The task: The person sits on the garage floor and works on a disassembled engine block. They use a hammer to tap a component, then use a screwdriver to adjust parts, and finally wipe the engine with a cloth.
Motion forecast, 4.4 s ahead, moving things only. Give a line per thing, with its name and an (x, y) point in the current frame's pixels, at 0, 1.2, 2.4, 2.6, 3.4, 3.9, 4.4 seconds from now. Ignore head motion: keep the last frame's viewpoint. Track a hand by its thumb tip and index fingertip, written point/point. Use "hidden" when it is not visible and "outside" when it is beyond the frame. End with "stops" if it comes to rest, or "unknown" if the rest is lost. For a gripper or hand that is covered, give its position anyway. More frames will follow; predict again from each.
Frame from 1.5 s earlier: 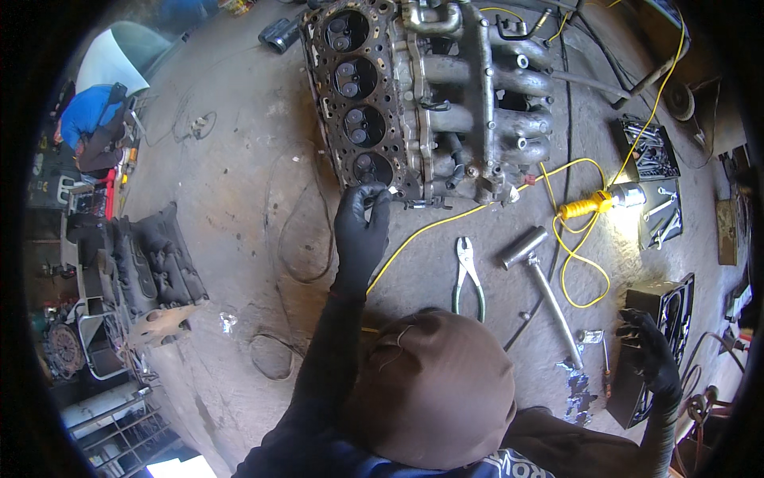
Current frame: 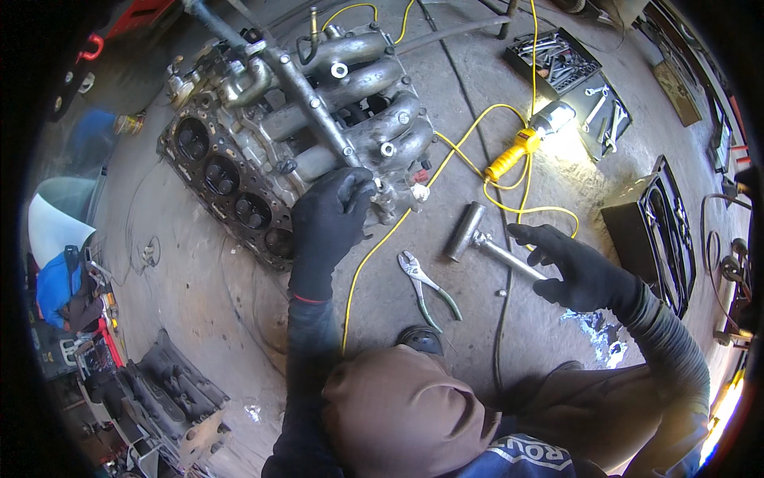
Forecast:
left hand: (368, 187)/(364, 177) (354, 188)/(354, 178) (364, 187)/(361, 179) (366, 188)/(363, 179) (354, 187)/(358, 178) (348, 192)/(349, 181) (369, 186)/(371, 178)
right hand: (541, 292)/(512, 229) (549, 295)/(520, 238) (532, 299)/(504, 241) (534, 297)/(508, 236) (550, 186)/(573, 169) (543, 208)/(564, 190) (532, 228)/(539, 221)

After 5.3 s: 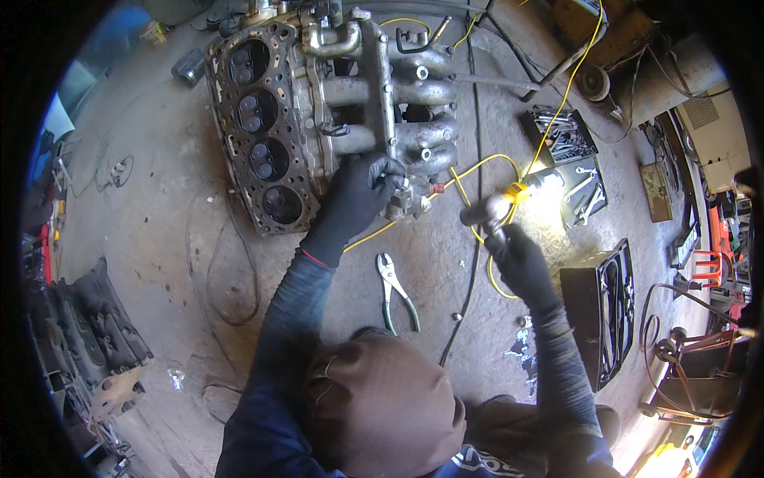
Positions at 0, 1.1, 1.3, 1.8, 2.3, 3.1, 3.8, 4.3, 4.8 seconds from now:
steel hammer with cylindrical head: (493, 227) (437, 158) (437, 156) (435, 159) (439, 156) (421, 132) (417, 147) (419, 149) (423, 152)
left hand: (396, 180)/(397, 174) (395, 178)/(396, 166) (396, 179)/(397, 165) (399, 179)/(400, 170) (381, 169)/(386, 157) (383, 173)/(388, 157) (385, 172)/(389, 157) (383, 166)/(389, 161) (381, 164)/(388, 157)
right hand: (487, 244)/(494, 234) (443, 187)/(459, 184) (445, 188)/(460, 184) (447, 192)/(458, 184) (458, 191)/(467, 179) (467, 174)/(446, 157) (463, 171)/(438, 160) (463, 177)/(440, 164) (465, 178)/(443, 169)

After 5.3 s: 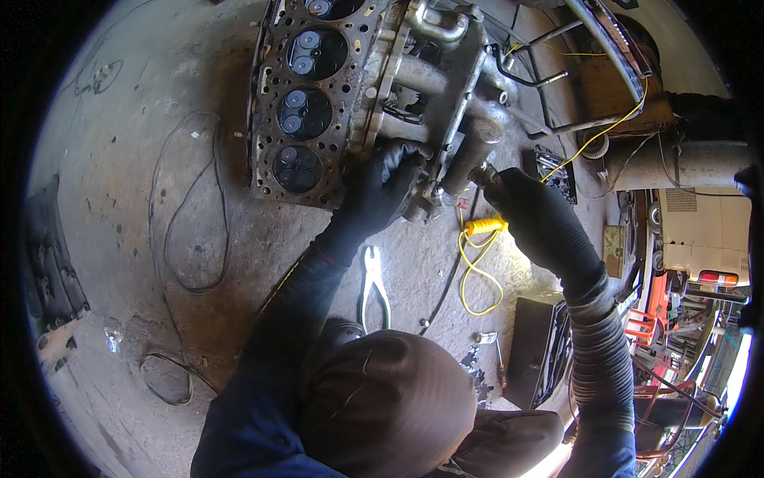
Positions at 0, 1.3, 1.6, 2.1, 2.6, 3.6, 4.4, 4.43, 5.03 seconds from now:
steel hammer with cylindrical head: (479, 167) (493, 156) (499, 160) (503, 154) (503, 247) (454, 268) stops
left hand: (417, 163)/(423, 157) (413, 165)/(420, 160) (413, 160)/(417, 158) (411, 162)/(416, 162) (399, 168)/(404, 151) (401, 188)/(417, 163) (410, 193)/(422, 173) (408, 193)/(422, 173) (383, 191)/(395, 170)
right hand: (501, 208)/(485, 187) (502, 210)/(485, 185) (510, 207)/(495, 180) (509, 208)/(494, 184) (489, 259)/(494, 263) (440, 276)/(447, 276) stops

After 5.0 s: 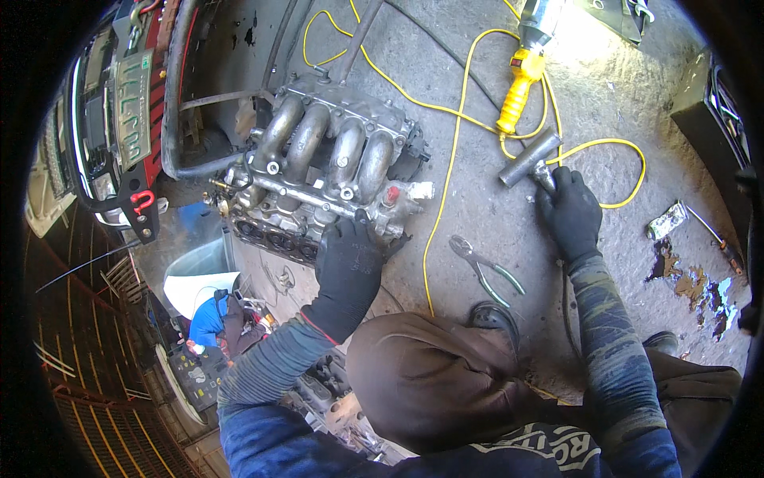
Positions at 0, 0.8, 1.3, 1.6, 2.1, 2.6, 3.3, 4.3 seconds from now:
steel hammer with cylindrical head: (542, 176) (545, 169) (501, 264) stops
left hand: (364, 246)/(359, 224) (368, 251)/(360, 235) (403, 253)/(381, 235) (402, 252)/(380, 235) (416, 253)/(389, 233) (412, 261)/(390, 240) (413, 259)/(396, 239) (417, 259)/(400, 238)
right hand: (544, 192)/(556, 182) (549, 185)/(563, 176) (434, 203)/(400, 171) (411, 196)/(380, 171) (440, 216)/(398, 177) (431, 226)/(389, 182) (421, 205)/(382, 185) (454, 205)/(398, 191)

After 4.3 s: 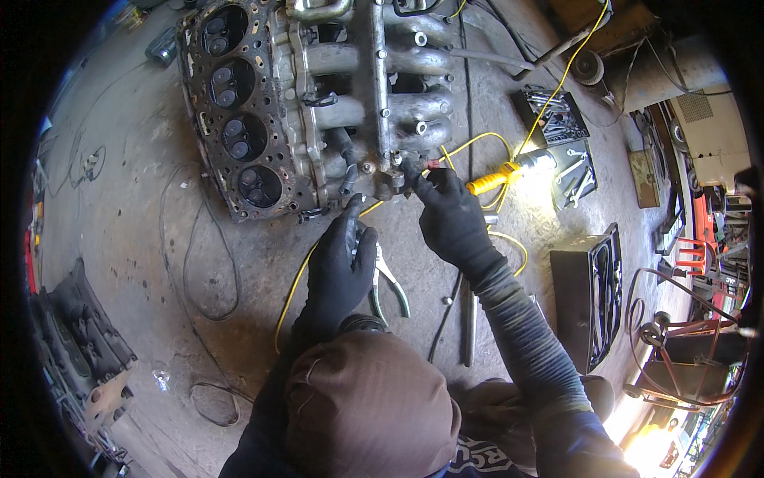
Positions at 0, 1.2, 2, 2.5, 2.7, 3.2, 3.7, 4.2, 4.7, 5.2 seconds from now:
steel hammer with cylindrical head: (472, 306) (472, 306) (472, 306) (472, 306) (472, 306) (472, 306) (481, 222) (488, 227) (491, 252) (468, 279)
left hand: (369, 234)/(358, 203) (381, 239)/(371, 209) (383, 241)/(373, 210) (374, 236)/(380, 208) (368, 233)/(380, 204) (348, 221)/(346, 184) (367, 163)/(376, 130) (439, 232)/(441, 215) (551, 219)/(556, 203) (513, 271)/(524, 229)
right hand: (430, 211)/(408, 164) (452, 191)/(407, 164) (448, 194)/(413, 156) (450, 193)/(425, 156) (469, 207)/(456, 170) (471, 214)/(472, 195) (463, 223)/(471, 215) (470, 220)/(475, 217) (491, 229)/(486, 227) (444, 215)/(436, 211)

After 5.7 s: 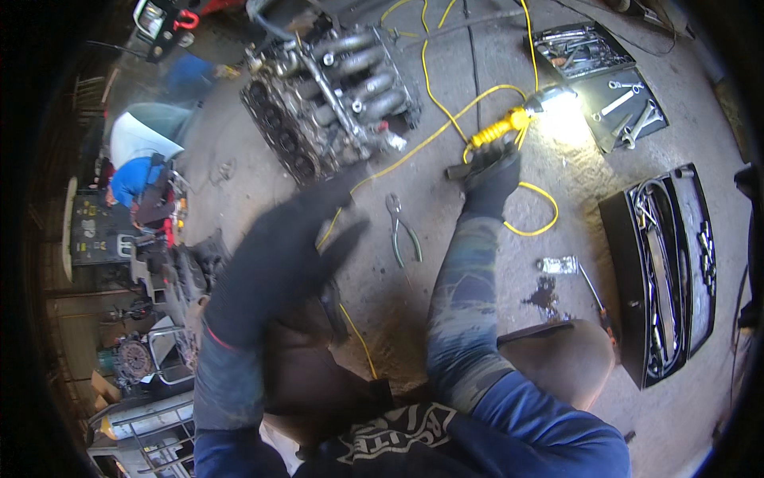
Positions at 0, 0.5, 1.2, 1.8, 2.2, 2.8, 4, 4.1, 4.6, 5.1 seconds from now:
steel hammer with cylindrical head: (475, 170) (469, 217) stops
screwdriver with orange and black handle: (598, 304) (598, 304) (604, 304) (588, 221) (386, 206) (367, 194) (274, 119) (272, 116) (281, 102) (303, 90)
left hand: (352, 229)/(354, 179) (284, 146)/(297, 127) (386, 238)/(403, 225) (429, 200)/(447, 184) (452, 178)/(461, 201) (432, 126)/(454, 159) (379, 220)/(389, 213) (379, 218)/(388, 210) (378, 220)/(394, 208) (376, 222)/(394, 203)
right hand: (512, 142)/(499, 140) (515, 186)/(510, 194) (602, 315)/(614, 309) (594, 228)/(594, 212) (360, 206)/(376, 203) (287, 242)/(321, 206) (282, 135)/(274, 110) (280, 131)/(273, 107) (289, 91)/(286, 81) (309, 75)/(309, 63)

